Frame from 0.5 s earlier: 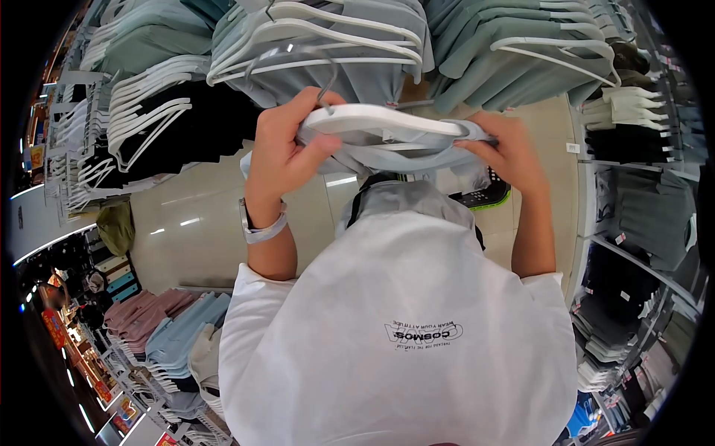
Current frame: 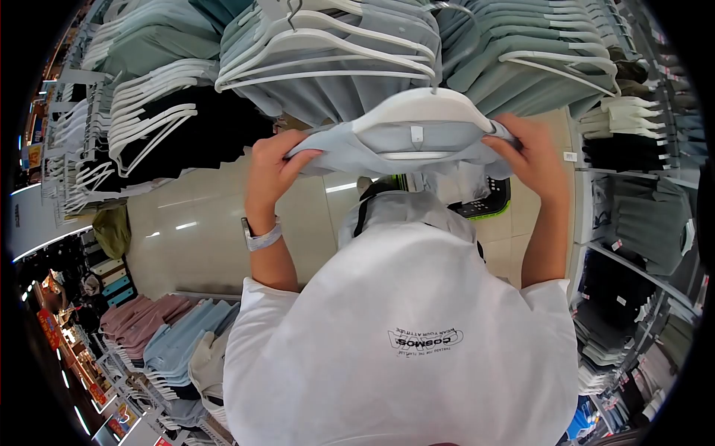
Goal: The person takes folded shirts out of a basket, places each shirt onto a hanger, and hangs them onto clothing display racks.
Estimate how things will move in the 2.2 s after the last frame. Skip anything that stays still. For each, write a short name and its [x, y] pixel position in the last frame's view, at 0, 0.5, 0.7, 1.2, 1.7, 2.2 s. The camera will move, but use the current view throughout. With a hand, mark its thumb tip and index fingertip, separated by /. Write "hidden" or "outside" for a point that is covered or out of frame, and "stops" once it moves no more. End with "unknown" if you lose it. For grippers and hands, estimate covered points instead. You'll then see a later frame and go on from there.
light blue-gray T-shirt: [402, 158] [394, 145] [400, 139] [434, 143] [508, 149] [501, 119]
white plastic hanger: [430, 105] [432, 91] [428, 90] [485, 106] [534, 89] [513, 52]
bunch of empty white hangers: [307, 39] [307, 39] [307, 39] [307, 39] [310, 40] [292, 57]
left hand: [319, 149]/[309, 140] [302, 122]/[303, 119] [329, 122]/[321, 115] [292, 52]/[274, 33] [305, 44]/[284, 23] [281, 61]/[267, 60]
right hand: [494, 144]/[498, 132] [491, 135]/[494, 122] [484, 134]/[490, 126] [531, 151]/[540, 152] [578, 146]/[583, 155] [570, 98]/[578, 109]

